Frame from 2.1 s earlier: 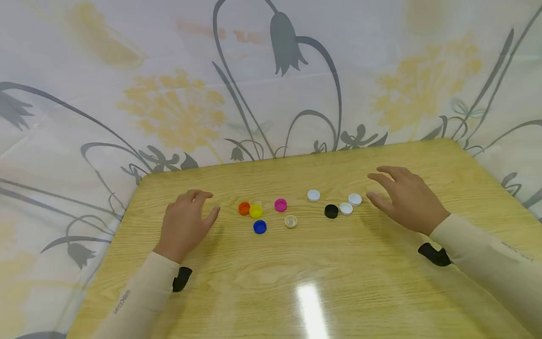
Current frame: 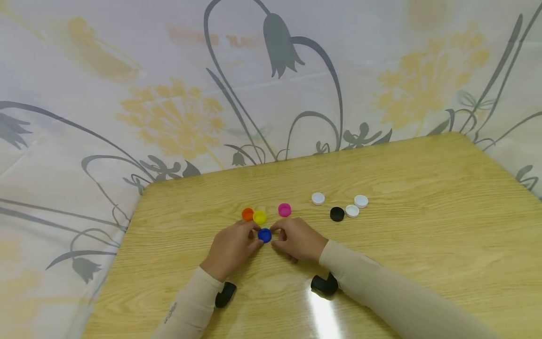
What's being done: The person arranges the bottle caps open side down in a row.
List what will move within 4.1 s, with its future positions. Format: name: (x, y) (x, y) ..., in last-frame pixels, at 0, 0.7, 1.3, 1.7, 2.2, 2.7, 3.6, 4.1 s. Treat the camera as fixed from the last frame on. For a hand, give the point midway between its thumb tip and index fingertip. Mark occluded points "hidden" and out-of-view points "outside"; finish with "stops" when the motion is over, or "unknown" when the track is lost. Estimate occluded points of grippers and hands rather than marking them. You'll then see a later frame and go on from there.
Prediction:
blue bottle cap: (264, 235) (265, 254) (263, 265) (264, 264) (264, 262) (262, 256) (259, 247) (259, 246)
left hand: (264, 237) (265, 255) (263, 266) (264, 265) (264, 263) (263, 257) (260, 246) (259, 248)
right hand: (272, 238) (273, 254) (270, 264) (270, 263) (270, 262) (267, 256) (265, 247) (264, 248)

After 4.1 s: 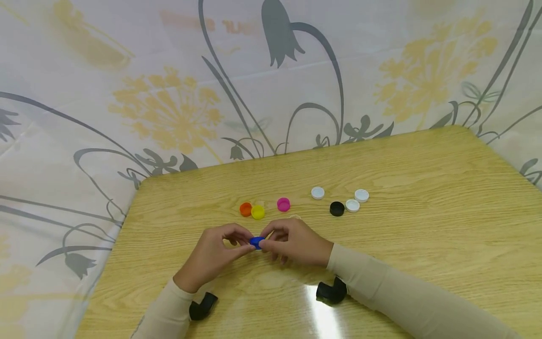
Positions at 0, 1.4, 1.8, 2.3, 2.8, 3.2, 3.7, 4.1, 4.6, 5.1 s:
blue bottle cap: (257, 242) (256, 252) (259, 258) (253, 262) stops
left hand: (257, 244) (259, 251) (258, 261) (252, 264) (251, 264) (243, 239) (242, 213) (244, 209) stops
right hand: (262, 244) (260, 254) (262, 260) (257, 261) (256, 262) (259, 240) (251, 211) (251, 209) (250, 211) (247, 206)

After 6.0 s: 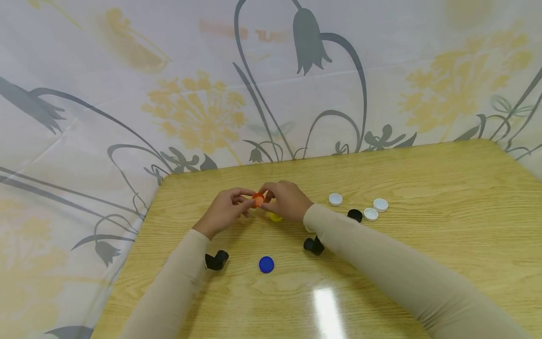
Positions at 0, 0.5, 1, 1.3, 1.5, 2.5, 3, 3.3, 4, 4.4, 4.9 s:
orange bottle cap: (258, 200) (256, 200) (256, 200) (257, 201) (259, 204) (278, 242) (278, 251) (280, 254) (280, 261) stops
left hand: (259, 198) (257, 204) (258, 202) (259, 204) (260, 207) (280, 243) (281, 253) (282, 257) (282, 263) stops
right hand: (262, 202) (259, 203) (261, 201) (261, 203) (262, 206) (281, 245) (282, 254) (283, 255) (283, 263) stops

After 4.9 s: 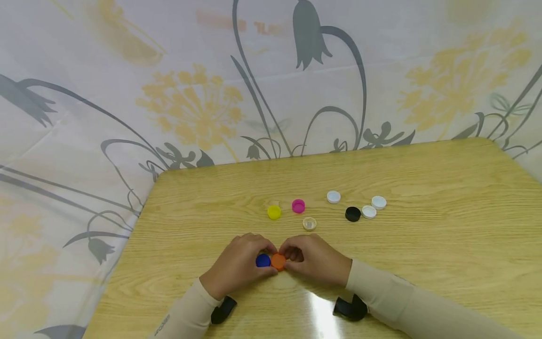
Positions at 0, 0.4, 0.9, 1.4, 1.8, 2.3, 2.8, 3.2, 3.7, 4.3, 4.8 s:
yellow bottle cap: (274, 213) (274, 213) (274, 213) (274, 213) (274, 213) (274, 213) (274, 213) (273, 211) (273, 213) (273, 211) (269, 196)
left hand: (279, 262) (279, 262) (279, 263) (279, 262) (278, 262) (273, 228) (272, 210) (273, 210) (273, 215) (274, 213) (269, 196)
right hand: (283, 261) (283, 261) (283, 260) (282, 260) (283, 254) (284, 230) (279, 212) (277, 208) (278, 212) (277, 210) (272, 197)

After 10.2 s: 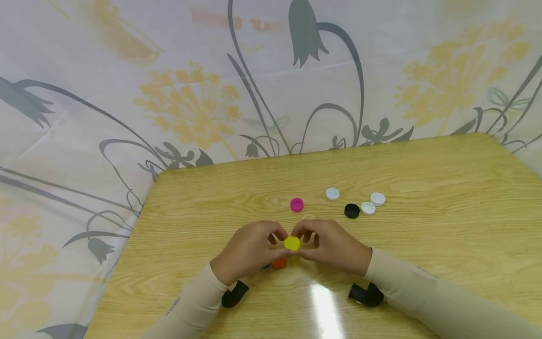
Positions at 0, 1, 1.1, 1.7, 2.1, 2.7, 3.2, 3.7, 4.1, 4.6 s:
yellow bottle cap: (292, 244) (293, 256) stops
left hand: (292, 247) (293, 259) (293, 259) (294, 260) (294, 260) (292, 250) (292, 231) (303, 223) stops
right hand: (296, 246) (297, 258) (297, 258) (299, 258) (299, 258) (301, 256) (305, 239) (317, 218) (314, 218) (314, 223)

